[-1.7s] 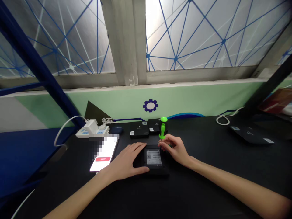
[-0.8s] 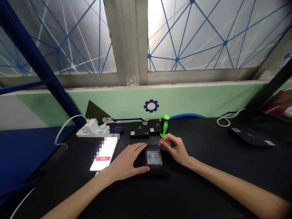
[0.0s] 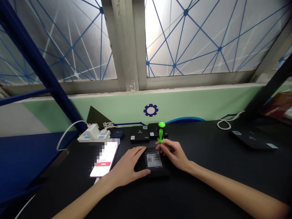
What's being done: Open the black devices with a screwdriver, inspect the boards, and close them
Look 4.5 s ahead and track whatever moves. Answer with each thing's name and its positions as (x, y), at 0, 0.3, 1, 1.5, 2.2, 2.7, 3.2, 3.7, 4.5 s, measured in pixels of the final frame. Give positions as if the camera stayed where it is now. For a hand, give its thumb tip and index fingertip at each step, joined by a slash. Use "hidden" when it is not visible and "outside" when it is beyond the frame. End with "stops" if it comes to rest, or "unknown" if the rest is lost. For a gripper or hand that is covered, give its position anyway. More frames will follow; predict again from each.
green and black screwdriver: (161, 136) (162, 135) (163, 132) (161, 131) (159, 131) (159, 130) (161, 131) stops
left hand: (150, 172)/(148, 148) (149, 170)/(147, 147) (149, 167)/(147, 145) stops
right hand: (161, 146)/(157, 148) (160, 144)/(158, 146) (160, 142)/(157, 142) (157, 142)/(159, 144) (157, 142)/(158, 144) (158, 141)/(156, 143) (157, 142)/(160, 145) (159, 143)/(156, 142) (157, 143)/(159, 145)

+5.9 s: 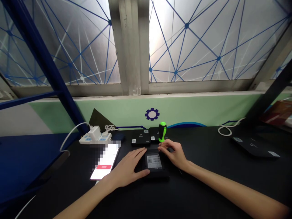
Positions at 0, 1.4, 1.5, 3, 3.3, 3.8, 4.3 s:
green and black screwdriver: (162, 136) (169, 134) (169, 135) (165, 135) stops

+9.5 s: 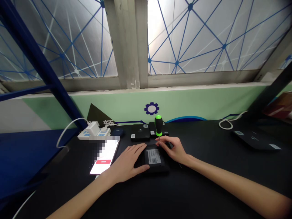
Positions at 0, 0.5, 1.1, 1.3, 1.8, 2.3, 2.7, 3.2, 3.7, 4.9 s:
green and black screwdriver: (159, 130) (159, 130) (161, 130) (161, 130) (161, 130) (161, 129) (160, 129) (160, 129) (161, 129) (165, 131)

